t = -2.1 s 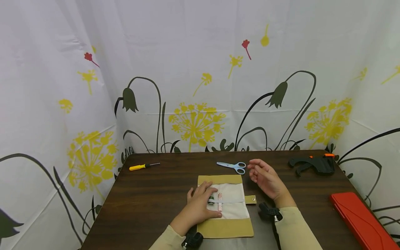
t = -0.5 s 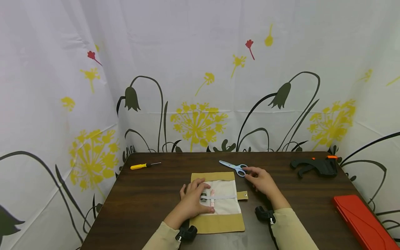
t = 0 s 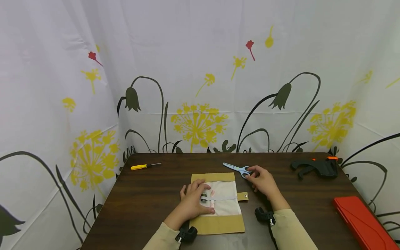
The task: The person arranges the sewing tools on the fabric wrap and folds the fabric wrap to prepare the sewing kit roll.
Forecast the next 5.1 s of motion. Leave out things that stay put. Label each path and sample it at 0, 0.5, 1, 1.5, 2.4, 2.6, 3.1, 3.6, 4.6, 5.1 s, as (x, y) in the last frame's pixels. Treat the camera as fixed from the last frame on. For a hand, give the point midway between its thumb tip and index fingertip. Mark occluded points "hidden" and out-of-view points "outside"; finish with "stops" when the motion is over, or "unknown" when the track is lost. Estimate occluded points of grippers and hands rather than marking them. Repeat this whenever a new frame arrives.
light blue scissors: (238, 169) (241, 169) (243, 168) (246, 169) (226, 178) (226, 181) (230, 182) (227, 185) (221, 195) (220, 195)
right hand: (238, 173) (240, 174) (241, 174) (246, 166) (227, 167) (225, 170) (228, 170) (224, 172) (217, 181) (216, 183)

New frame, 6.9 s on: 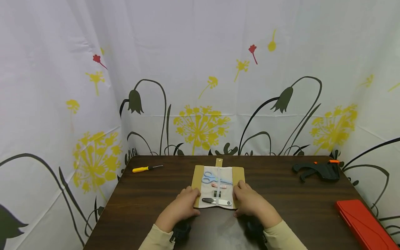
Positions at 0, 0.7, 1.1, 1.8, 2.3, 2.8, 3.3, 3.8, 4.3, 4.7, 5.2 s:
mustard fabric wrap with white lining: (218, 187) (219, 182) (218, 184) (220, 187) (222, 198) stops
left hand: (193, 203) (194, 195) (197, 197) (195, 191) (196, 189) (196, 192) (194, 187) (208, 200) (211, 201) stops
right hand: (228, 206) (229, 191) (232, 198) (232, 192) (234, 194) (234, 195) (233, 193) (229, 185) (217, 185) (214, 188) (216, 185)

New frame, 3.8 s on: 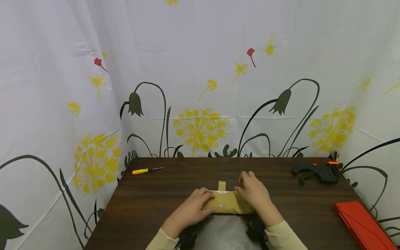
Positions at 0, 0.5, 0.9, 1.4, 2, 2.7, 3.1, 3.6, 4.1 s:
right hand: (228, 186) (217, 187) (214, 190) (216, 187) (214, 195) (214, 197) (214, 199) stops

